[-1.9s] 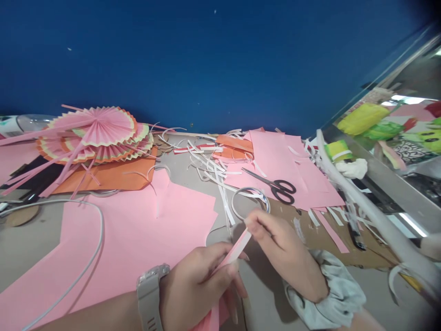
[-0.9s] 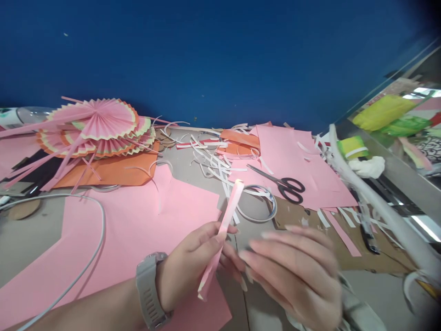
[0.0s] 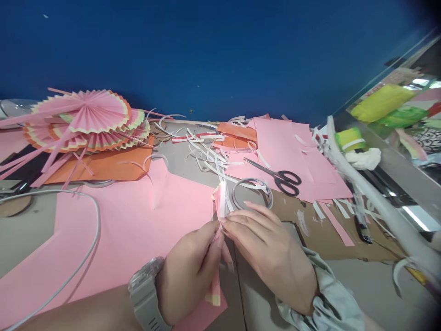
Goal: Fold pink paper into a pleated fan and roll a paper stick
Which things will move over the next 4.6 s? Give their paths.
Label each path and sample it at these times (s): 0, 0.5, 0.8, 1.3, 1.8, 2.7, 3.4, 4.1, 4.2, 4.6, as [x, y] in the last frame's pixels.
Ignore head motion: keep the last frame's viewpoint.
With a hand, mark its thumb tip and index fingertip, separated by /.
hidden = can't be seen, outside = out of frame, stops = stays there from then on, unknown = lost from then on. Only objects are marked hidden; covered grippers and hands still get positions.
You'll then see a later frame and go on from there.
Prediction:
pink pleated paper fan with yellow edge: [220, 228] [220, 230] [221, 230] [220, 231] [223, 231] [222, 227] [221, 229] [224, 234] stops
left hand: [221, 237]/[229, 257] [222, 238]/[230, 259] [221, 237]/[229, 257] [223, 241]/[229, 258] [225, 238]/[233, 264] [224, 241]/[232, 259] [223, 241]/[234, 259] [228, 244]/[237, 266] [229, 245]/[237, 266] [223, 252]/[235, 268]
right hand: [238, 232]/[222, 229] [232, 230]/[221, 228] [232, 231]/[222, 227] [230, 231]/[223, 225] [233, 226]/[229, 224] [234, 233]/[223, 218] [241, 229]/[223, 221] [234, 228]/[227, 222] [235, 227]/[228, 222] [235, 229]/[233, 232]

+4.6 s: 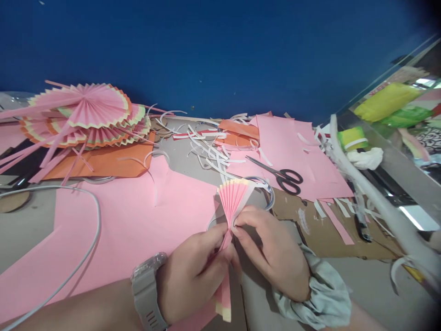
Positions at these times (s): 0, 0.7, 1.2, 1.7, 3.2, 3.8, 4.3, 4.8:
pink pleated paper fan with yellow edge: [229, 232] [218, 237] [233, 253] [233, 248] [229, 232] [223, 221] [211, 218] [203, 204]
left hand: [226, 249]/[237, 265] [221, 226]/[236, 226] [232, 246]/[254, 264] [233, 238]/[237, 256] [227, 219]/[227, 241] [225, 213]/[216, 225] [214, 207]/[217, 210] [206, 201]/[211, 198]
right hand: [237, 227]/[235, 230] [313, 173]/[317, 167] [251, 222]/[241, 219] [245, 231]/[238, 230] unknown

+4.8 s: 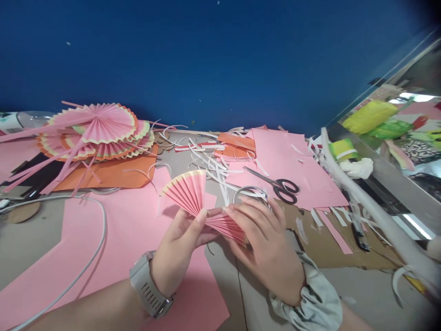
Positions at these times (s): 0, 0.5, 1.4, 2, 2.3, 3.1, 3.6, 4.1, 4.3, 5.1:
pink pleated paper fan with yellow edge: [204, 213] [216, 224] [228, 236] [231, 236] [231, 237] [235, 240] stops
left hand: [206, 210]/[211, 207] [224, 223]/[223, 239] [226, 236]/[207, 258] [229, 241]/[217, 264] [228, 240]/[209, 260] [228, 250]/[221, 272] [228, 252]/[217, 273] [223, 254]/[210, 271] [224, 252]/[212, 272] [228, 252]/[219, 274]
right hand: [231, 233]/[225, 212] [241, 235]/[238, 211] [258, 209]/[268, 222] [260, 215]/[258, 221] [259, 218]/[258, 224] [254, 221]/[255, 229] stops

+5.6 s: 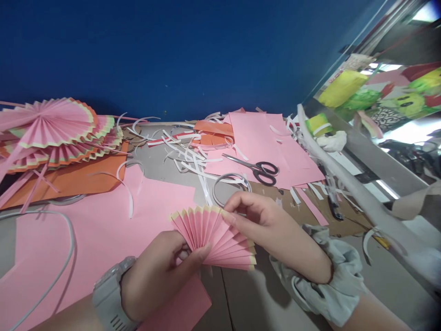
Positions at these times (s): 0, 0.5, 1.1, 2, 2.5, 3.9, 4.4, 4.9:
pink pleated paper fan with yellow edge: [214, 236] [214, 237] [217, 242] [216, 240] [216, 239] [219, 251] [214, 244] [208, 234]
right hand: [223, 213]/[228, 220] [224, 213]/[224, 220] [222, 215]/[225, 221] [230, 204]/[231, 211] [227, 212]/[232, 223] [229, 224]/[229, 221] [230, 223]/[227, 228] [225, 220]/[224, 223]

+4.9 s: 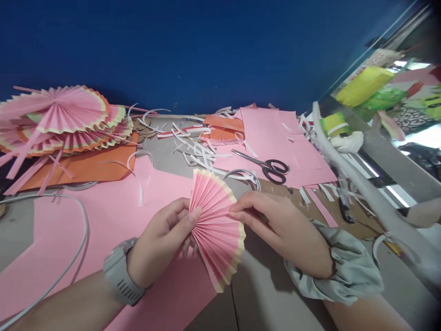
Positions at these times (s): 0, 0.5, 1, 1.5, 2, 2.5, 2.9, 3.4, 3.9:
left hand: [200, 210]/[199, 223] [197, 205]/[193, 221] [206, 213]/[209, 235] [205, 214]/[209, 244] [208, 212]/[211, 241] [207, 212]/[211, 243] [209, 214]/[217, 242] [201, 210]/[209, 237] [205, 212]/[211, 234]
right hand: [235, 213]/[234, 216] [222, 222]/[221, 220] [225, 222]/[219, 220] [223, 224]/[214, 225] [220, 225]/[213, 224] [218, 228]/[211, 224] [218, 227]/[210, 224] [219, 224]/[209, 220] [225, 220]/[217, 221]

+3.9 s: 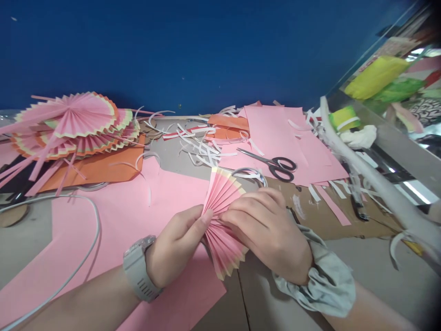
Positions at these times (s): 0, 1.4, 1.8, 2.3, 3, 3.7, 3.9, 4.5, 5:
pink pleated paper fan with yellow edge: [223, 221] [218, 221] [213, 221] [223, 233] [221, 221] [220, 212] [221, 214] [211, 187] [225, 177]
left hand: [213, 210]/[219, 232] [208, 211]/[221, 214] [198, 208]/[212, 207] [206, 216]/[206, 213] [195, 217]/[199, 217] [217, 213]/[217, 226] [215, 211]/[217, 221] [195, 190]/[197, 196] [187, 184]/[179, 190]
right hand: [232, 218]/[224, 220] [240, 217]/[247, 216] [239, 220]/[235, 213] [234, 215]/[239, 217] [236, 210]/[240, 213] [247, 205]/[244, 187] [241, 202]/[245, 213] [237, 205]/[235, 209] [262, 177]/[259, 184]

